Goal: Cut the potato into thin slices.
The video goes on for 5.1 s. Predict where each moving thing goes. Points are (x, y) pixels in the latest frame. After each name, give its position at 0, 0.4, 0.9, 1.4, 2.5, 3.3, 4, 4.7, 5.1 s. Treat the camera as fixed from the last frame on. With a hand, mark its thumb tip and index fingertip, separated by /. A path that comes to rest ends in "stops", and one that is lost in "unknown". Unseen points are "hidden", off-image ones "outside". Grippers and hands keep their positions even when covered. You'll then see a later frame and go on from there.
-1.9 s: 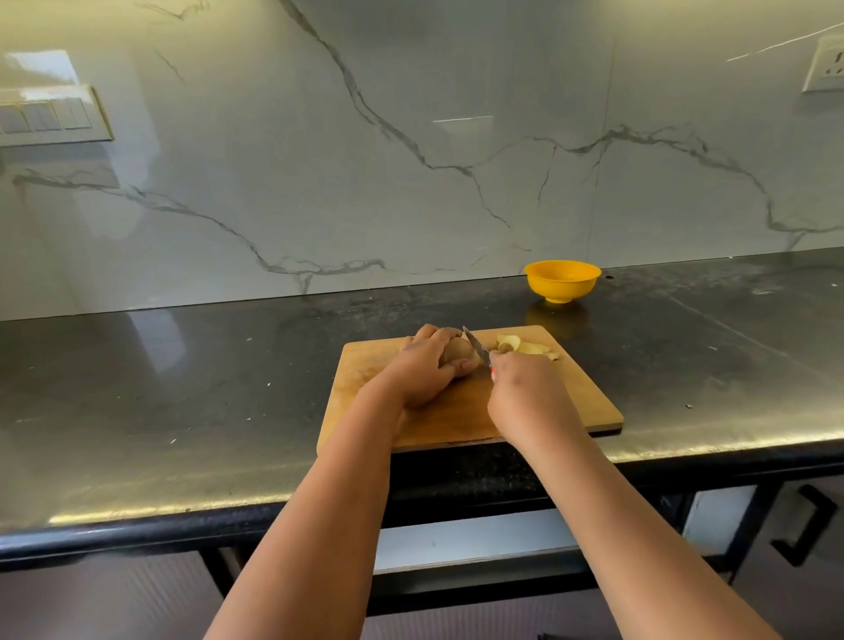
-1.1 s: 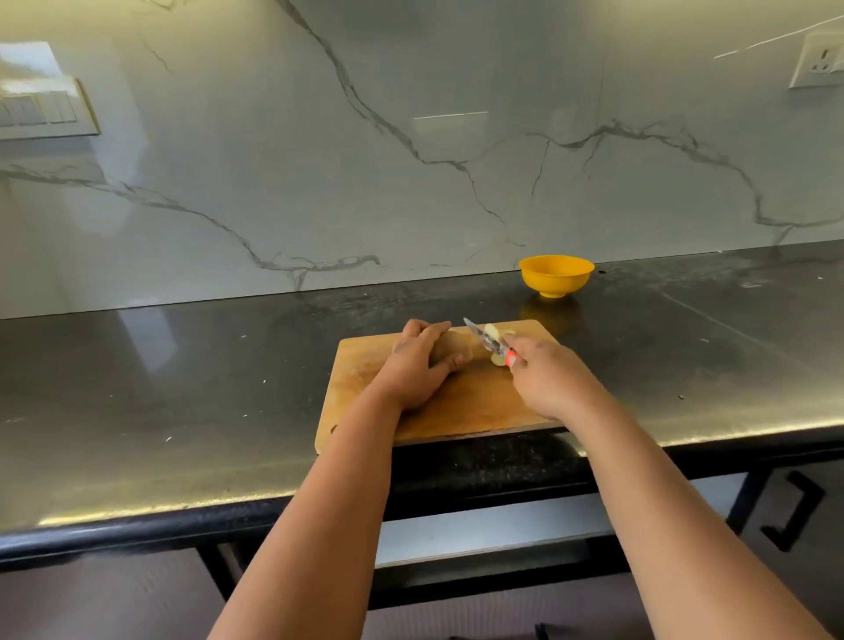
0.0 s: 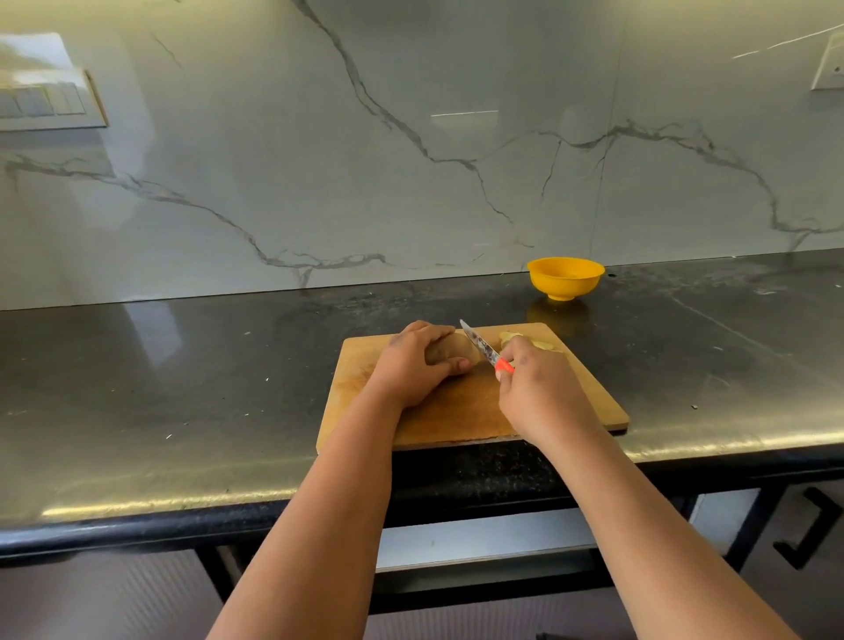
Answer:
small knife with orange-red handle: (492, 354) (498, 348) (481, 343) (511, 376) (485, 377) (492, 355) (528, 363) (477, 342) (477, 377)
right hand: (501, 372)/(502, 354) (508, 364)/(506, 359) (491, 356)/(489, 346) (530, 384)/(517, 373) (496, 392)/(487, 367) (503, 370)/(496, 361) (545, 374)/(534, 366) (484, 362)/(484, 344) (496, 405)/(486, 375)

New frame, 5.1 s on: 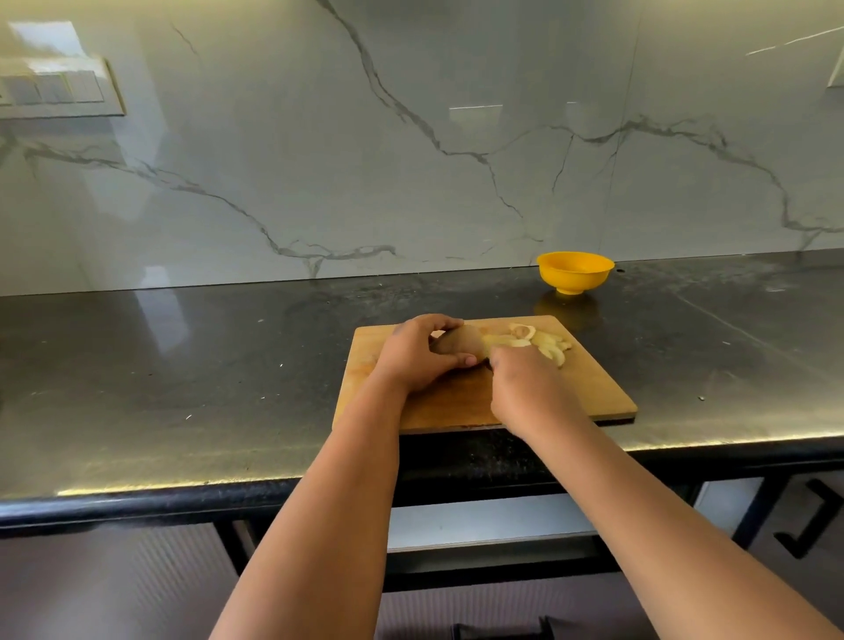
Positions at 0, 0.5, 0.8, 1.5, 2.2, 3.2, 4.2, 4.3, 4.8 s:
small knife with orange-red handle: (488, 366) (528, 335) (508, 347) (501, 344) (499, 341) (551, 347) (481, 335) (486, 348) (545, 343)
right hand: (507, 393)/(496, 364) (541, 341)/(537, 339) (521, 356)/(515, 352) (511, 355)/(505, 343) (505, 354)/(504, 347) (565, 355)/(561, 352) (489, 360)/(488, 334) (495, 369)/(492, 343) (563, 354)/(555, 354)

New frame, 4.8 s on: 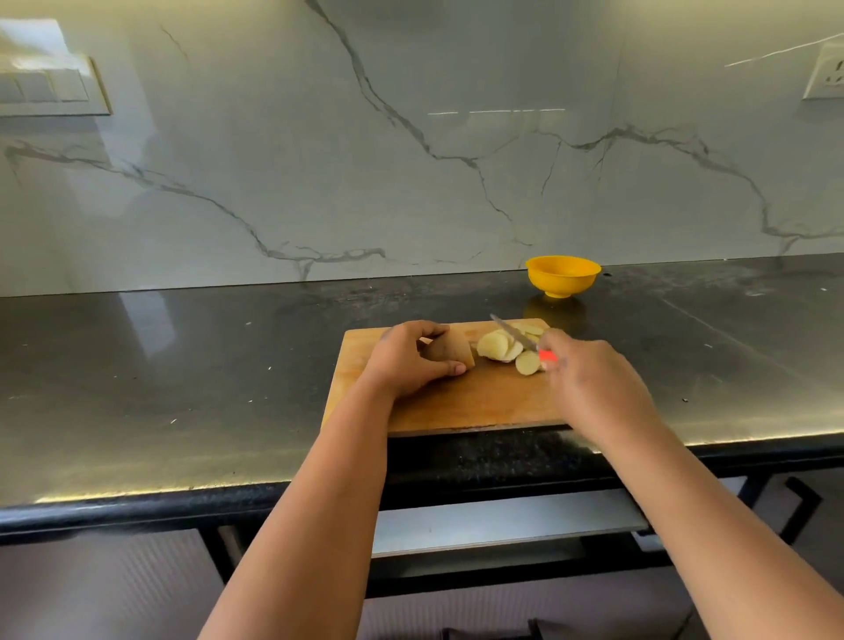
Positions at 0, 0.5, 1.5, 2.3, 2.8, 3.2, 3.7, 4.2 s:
small knife with orange-red handle: (533, 346) (490, 355) (475, 353) (505, 343) (481, 355) (481, 350) (472, 355) (476, 369)
right hand: (550, 357)/(542, 356) (503, 365)/(496, 364) (489, 376)/(480, 356) (516, 350)/(511, 347) (492, 365)/(488, 360) (496, 358)/(488, 358) (484, 365)/(477, 351) (495, 398)/(485, 374)

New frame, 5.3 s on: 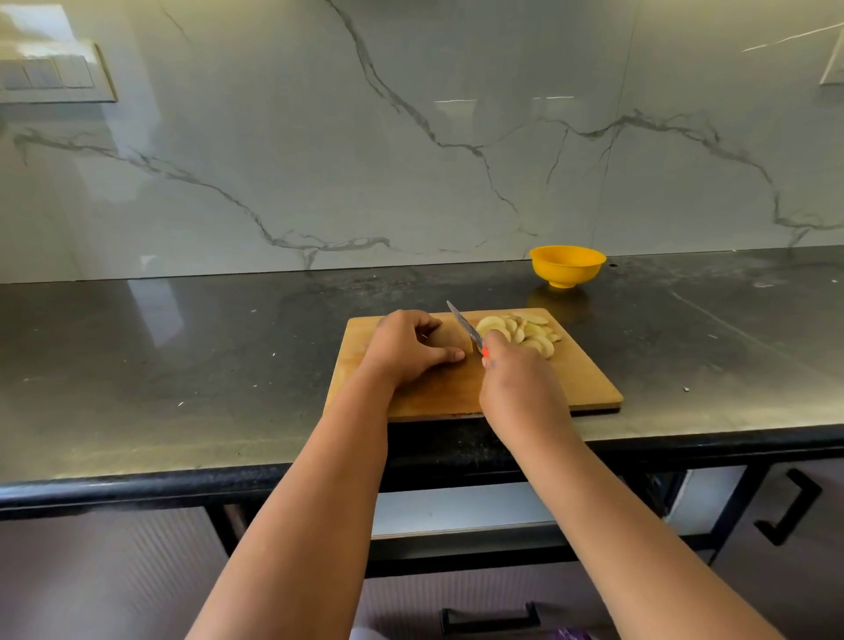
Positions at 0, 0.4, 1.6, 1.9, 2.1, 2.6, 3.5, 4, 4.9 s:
small knife with orange-red handle: (477, 339) (492, 366) (458, 328) (467, 340) (481, 338) (518, 333) (471, 338) (459, 333) (517, 334)
right hand: (495, 349)/(486, 342) (510, 376)/(500, 363) (474, 342)/(468, 332) (483, 354)/(475, 343) (478, 362)/(472, 354) (533, 337)/(527, 333) (484, 347)/(478, 345) (481, 351)/(470, 340) (533, 342)/(526, 340)

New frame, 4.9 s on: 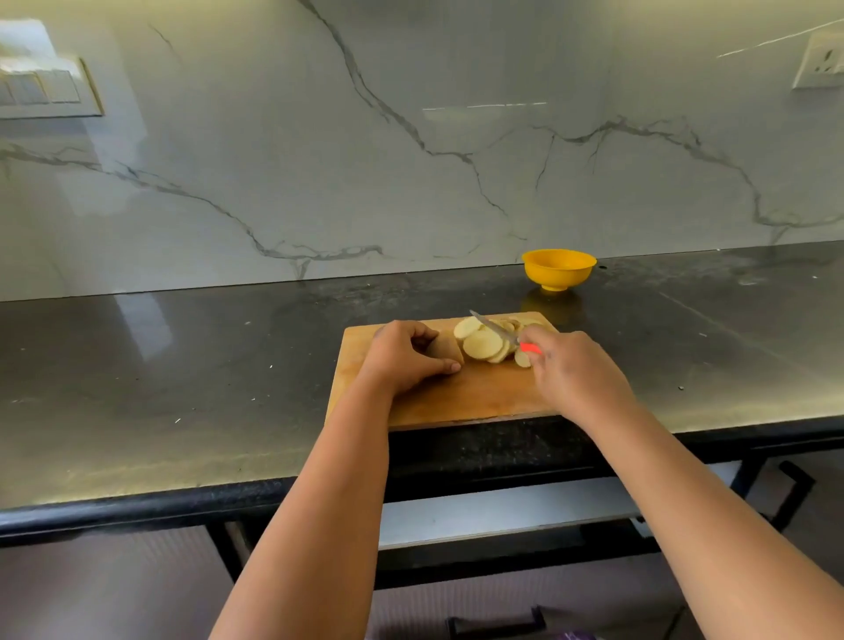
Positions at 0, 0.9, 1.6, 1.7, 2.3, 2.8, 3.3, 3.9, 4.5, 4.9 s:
small knife with orange-red handle: (514, 339) (454, 335) (497, 367) (503, 349) (478, 353) (475, 355) (471, 354) (451, 339) (465, 362) (502, 348)
right hand: (530, 346)/(523, 345) (472, 350)/(464, 339) (520, 369)/(511, 378) (518, 352)/(512, 355) (489, 365)/(485, 363) (487, 369)/(480, 363) (484, 374)/(477, 364) (470, 363)/(463, 349) (485, 385)/(473, 371) (521, 353)/(511, 355)

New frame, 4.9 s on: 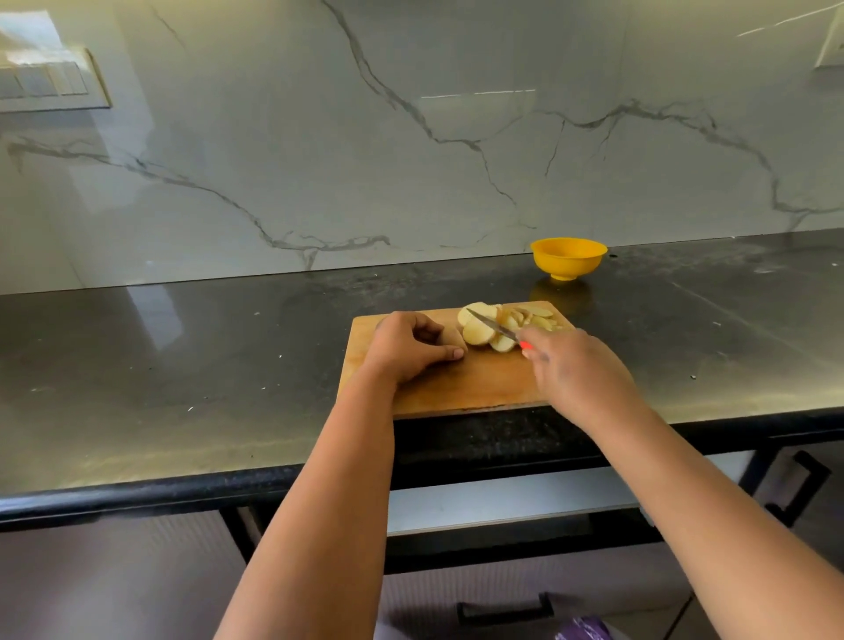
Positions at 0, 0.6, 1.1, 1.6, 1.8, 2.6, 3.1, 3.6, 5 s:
small knife with orange-red handle: (512, 337) (482, 346) (471, 343) (460, 333) (468, 350) (500, 342) (485, 348) (471, 347) (452, 335)
left hand: (464, 353)/(445, 334) (466, 351)/(446, 336) (465, 352)/(446, 336) (459, 348)/(444, 338) (462, 353)/(444, 335) (444, 318)/(429, 323) (437, 325)/(436, 319) (448, 325)/(441, 319) (437, 325)/(434, 321)
right hand: (531, 341)/(520, 343) (493, 357)/(487, 353) (489, 368)/(480, 359) (483, 346)/(472, 342) (488, 371)/(479, 361) (509, 348)/(503, 345) (494, 357)/(485, 344) (478, 362)/(473, 348) (463, 355)/(456, 339)

